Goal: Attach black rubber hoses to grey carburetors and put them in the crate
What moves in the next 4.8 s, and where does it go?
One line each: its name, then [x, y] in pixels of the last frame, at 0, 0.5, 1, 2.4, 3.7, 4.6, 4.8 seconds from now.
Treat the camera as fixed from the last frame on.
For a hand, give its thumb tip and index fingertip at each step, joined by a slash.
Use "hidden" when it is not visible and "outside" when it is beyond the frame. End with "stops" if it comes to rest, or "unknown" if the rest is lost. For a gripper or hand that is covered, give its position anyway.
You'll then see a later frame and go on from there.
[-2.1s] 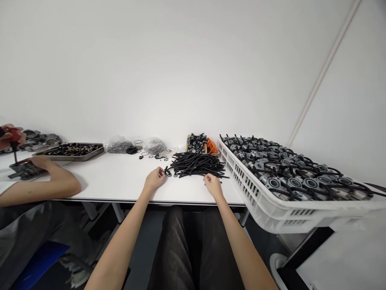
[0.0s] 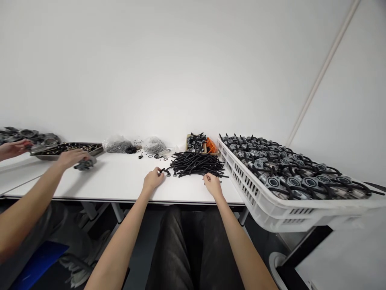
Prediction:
grey carburetor: [86, 164] [86, 164] [86, 164] [86, 164] [148, 182] [195, 186] [195, 186]
short black hose with metal cap: hidden hidden hidden [197, 180] [200, 176] [208, 171] [210, 170]
left hand: [163, 174]/[160, 171] [162, 173]/[159, 171] [167, 172]/[165, 168] [160, 167]/[157, 163] [150, 169]/[147, 166] [195, 187]/[189, 174] [197, 192]/[187, 174]
right hand: [202, 175]/[203, 172] [202, 175]/[203, 173] [199, 178]/[201, 175] [193, 179]/[193, 176] [196, 175]/[196, 174] [204, 170]/[205, 167] [206, 169]/[208, 166]

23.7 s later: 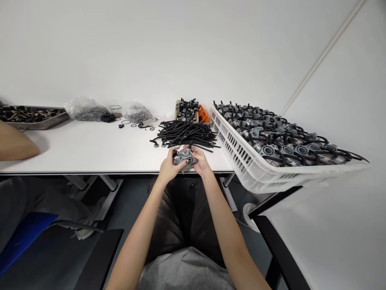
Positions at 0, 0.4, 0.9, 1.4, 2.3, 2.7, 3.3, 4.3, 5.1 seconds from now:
right hand: [190, 146]/[186, 147] [190, 146]/[187, 147] [189, 145]/[186, 147] [189, 145]/[185, 147] [192, 144]/[187, 144] [189, 140]/[187, 141] [187, 142]/[184, 143] [204, 132]/[195, 136] [190, 143]/[189, 146]

